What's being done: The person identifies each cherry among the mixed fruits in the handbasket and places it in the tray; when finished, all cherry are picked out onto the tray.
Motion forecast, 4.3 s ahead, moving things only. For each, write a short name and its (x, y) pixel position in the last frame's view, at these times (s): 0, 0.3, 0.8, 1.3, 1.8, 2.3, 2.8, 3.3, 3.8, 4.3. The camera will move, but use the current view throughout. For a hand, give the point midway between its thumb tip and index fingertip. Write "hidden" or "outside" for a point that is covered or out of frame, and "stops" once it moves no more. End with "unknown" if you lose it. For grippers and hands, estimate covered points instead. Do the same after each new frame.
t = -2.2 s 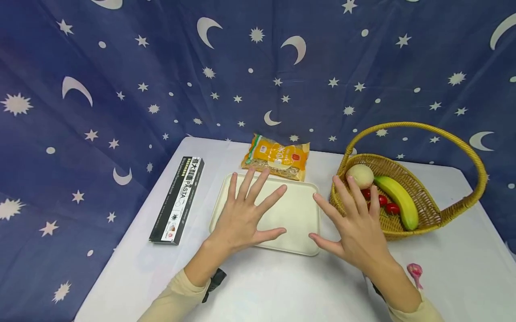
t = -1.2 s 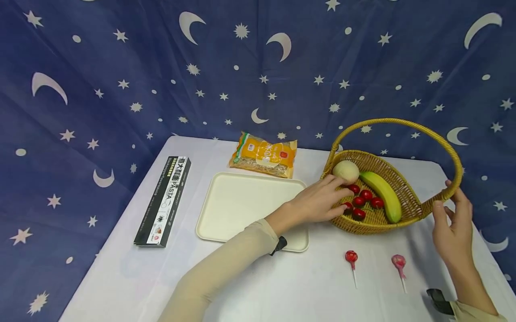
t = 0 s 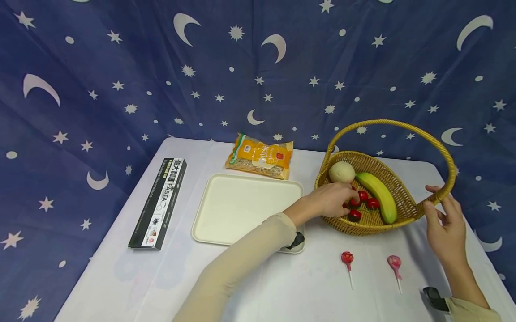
dark red cherry: hidden hidden hidden hidden (351, 200) (355, 192) (354, 191) (352, 190) (337, 187) (305, 182)
left hand: (352, 209) (350, 211) (346, 212) (346, 211) (352, 208) (361, 196) (358, 193) (355, 193) (340, 189) (310, 183)

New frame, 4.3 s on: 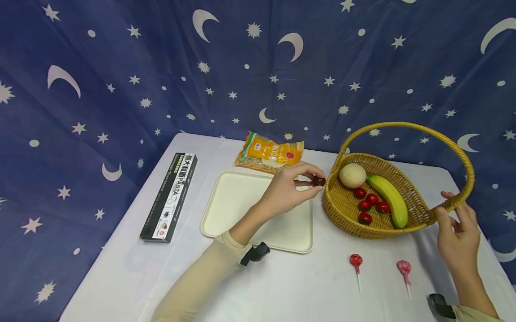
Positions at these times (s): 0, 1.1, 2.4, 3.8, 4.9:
dark red cherry: (319, 182) (298, 181) (256, 180) (237, 189) (238, 191)
left hand: (323, 184) (301, 183) (260, 183) (241, 191) (240, 191)

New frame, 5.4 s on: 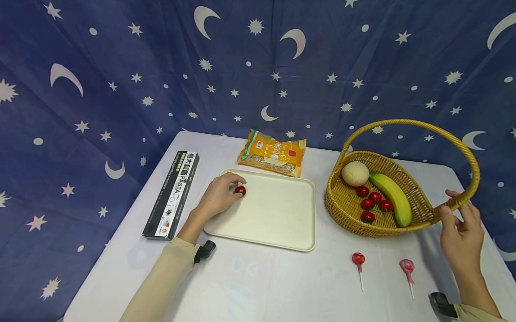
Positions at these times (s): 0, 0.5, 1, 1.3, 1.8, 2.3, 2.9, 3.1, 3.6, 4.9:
left hand: (243, 189) (245, 187) (248, 185) (252, 185) (262, 183) (269, 182) (289, 183) (297, 185) (313, 186) (347, 193)

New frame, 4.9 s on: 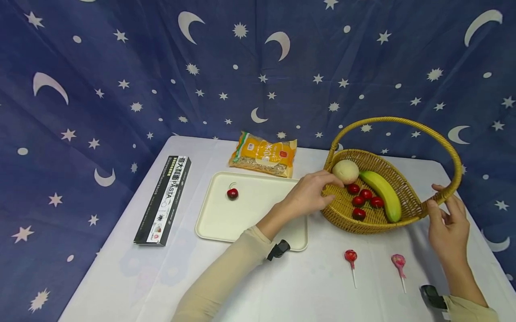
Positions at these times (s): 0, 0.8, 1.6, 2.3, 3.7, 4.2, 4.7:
dark red cherry: (359, 214) (359, 214) (359, 214) (363, 213) (365, 209) (367, 204) (365, 199)
left hand: (337, 191) (359, 199) (368, 208) (368, 216) (368, 215) (373, 209) (373, 205)

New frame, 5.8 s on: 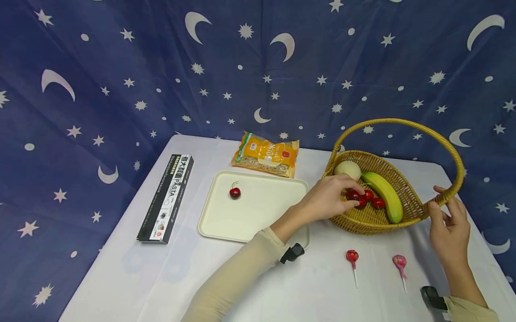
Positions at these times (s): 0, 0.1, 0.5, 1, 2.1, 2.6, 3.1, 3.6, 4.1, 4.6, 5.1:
dark red cherry: (352, 194) (351, 194) (344, 192) (331, 189) (299, 185) (283, 183) (266, 182) (260, 183) (260, 186) (260, 190) (260, 194)
left hand: (360, 198) (359, 198) (352, 196) (337, 192) (305, 187) (289, 184) (273, 183) (265, 185) (266, 188) (265, 193) (266, 194)

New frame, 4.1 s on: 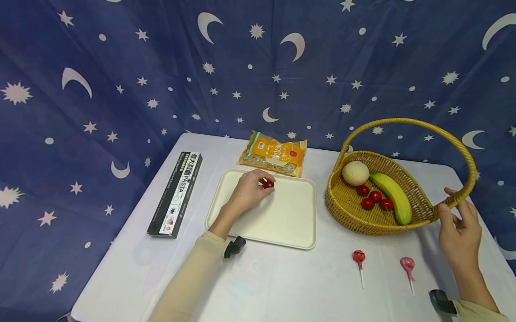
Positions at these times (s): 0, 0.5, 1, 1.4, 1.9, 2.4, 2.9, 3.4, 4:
left hand: (273, 186) (272, 192) (273, 193) (275, 191) (282, 187) (295, 186) (318, 187) (335, 188) (354, 192)

